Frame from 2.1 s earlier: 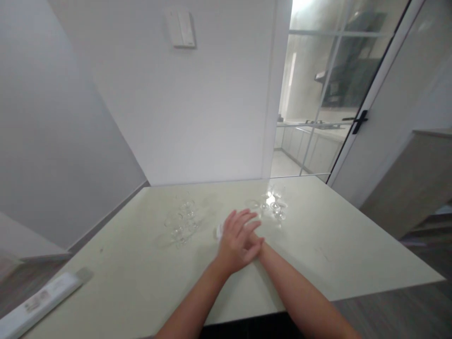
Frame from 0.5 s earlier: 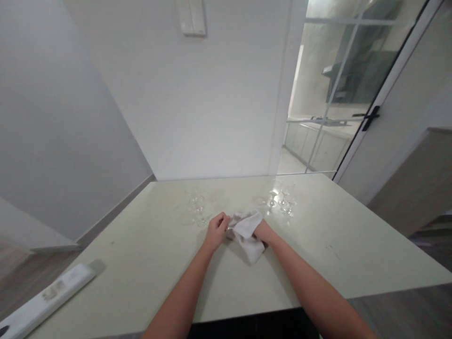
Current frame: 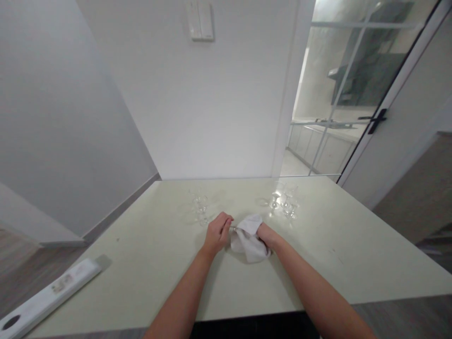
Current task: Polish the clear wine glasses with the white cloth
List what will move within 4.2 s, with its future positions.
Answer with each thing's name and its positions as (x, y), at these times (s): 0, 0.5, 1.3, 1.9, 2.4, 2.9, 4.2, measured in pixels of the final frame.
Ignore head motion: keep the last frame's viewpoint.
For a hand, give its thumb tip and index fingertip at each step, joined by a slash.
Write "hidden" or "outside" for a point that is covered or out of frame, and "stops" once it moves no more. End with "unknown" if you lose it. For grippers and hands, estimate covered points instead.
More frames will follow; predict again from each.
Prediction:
white cloth: (249, 238) (252, 230) (246, 231) (248, 227) (251, 240) (253, 240) (246, 220)
clear wine glass: (238, 230) (239, 224) (235, 225) (237, 225) (240, 231) (241, 231) (235, 217)
left hand: (231, 222)/(233, 220) (236, 223)/(234, 217) (227, 212)/(226, 224) stops
right hand: (244, 224)/(242, 227) (249, 218)/(247, 215) (244, 223)/(240, 218) (250, 212)/(247, 211) (243, 229)/(243, 231) (246, 228)/(243, 230) (246, 218)/(244, 213)

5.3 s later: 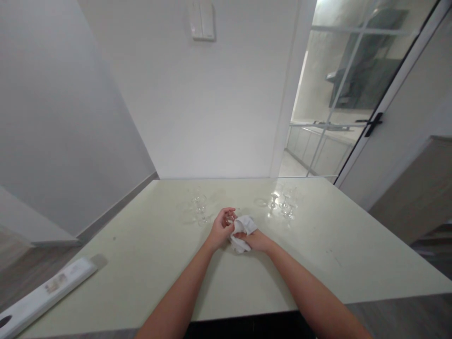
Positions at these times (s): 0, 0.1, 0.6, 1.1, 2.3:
left hand: (237, 222)/(235, 212) (238, 225)/(234, 211) (235, 220)/(234, 208) (235, 222)/(236, 209) (221, 211)/(221, 200)
right hand: (233, 235)/(230, 227) (233, 236)/(231, 227) (236, 232)/(233, 225) (236, 233)/(233, 227) (242, 217)/(238, 215)

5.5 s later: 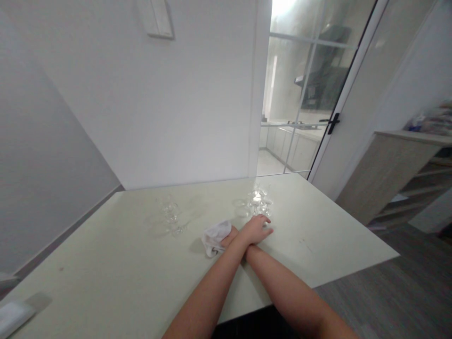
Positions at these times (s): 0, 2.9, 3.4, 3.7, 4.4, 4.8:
clear wine glass: (173, 221) (173, 221) (173, 221) (173, 221) (173, 218) (183, 219)

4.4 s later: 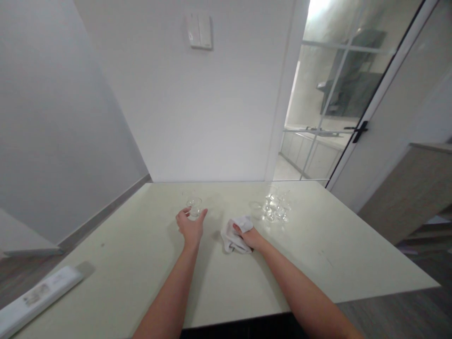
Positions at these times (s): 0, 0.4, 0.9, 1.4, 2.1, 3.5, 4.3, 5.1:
white cloth: (234, 235) (235, 236) (236, 236) (236, 237) (241, 229) (242, 229) (242, 242) (243, 238)
clear wine glass: (194, 212) (205, 214) (208, 214) (210, 214) (227, 221) (228, 227) (233, 225) (232, 225)
left hand: (206, 210)/(189, 208) (215, 213)/(203, 203) (218, 214)/(203, 203) (218, 214)/(206, 203) (230, 226)/(225, 207) (232, 224)/(236, 216) (239, 233)/(238, 220) (236, 233)/(232, 225)
right hand: (233, 224)/(230, 222) (237, 222)/(233, 220) (236, 222)/(234, 219) (236, 222)/(233, 220) (235, 233)/(229, 222) (253, 211)/(232, 219) (244, 221)/(235, 220) (240, 226)/(240, 223)

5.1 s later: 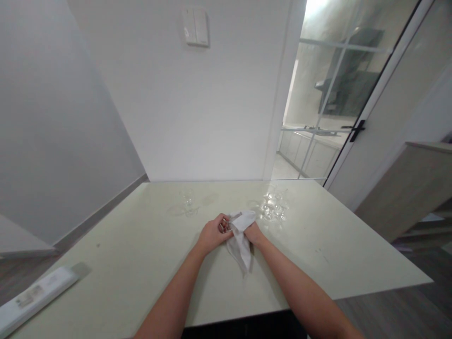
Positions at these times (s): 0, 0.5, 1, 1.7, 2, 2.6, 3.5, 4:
left hand: (234, 232)/(230, 224) (233, 226)/(230, 219) (224, 216)/(224, 224) (229, 229)/(227, 219) (226, 223)/(227, 224) (217, 210)/(221, 218) (222, 219)/(225, 221) (222, 219)/(224, 221)

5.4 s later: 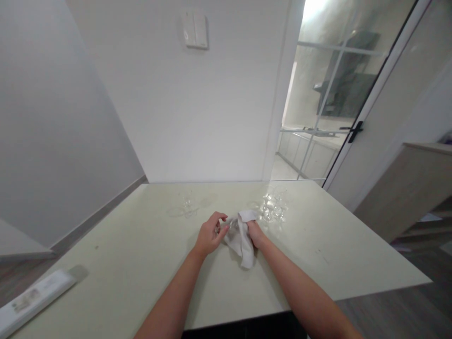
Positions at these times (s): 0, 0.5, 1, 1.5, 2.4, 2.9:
left hand: (228, 225)/(227, 220) (217, 213)/(220, 225) (220, 216)/(222, 227) stops

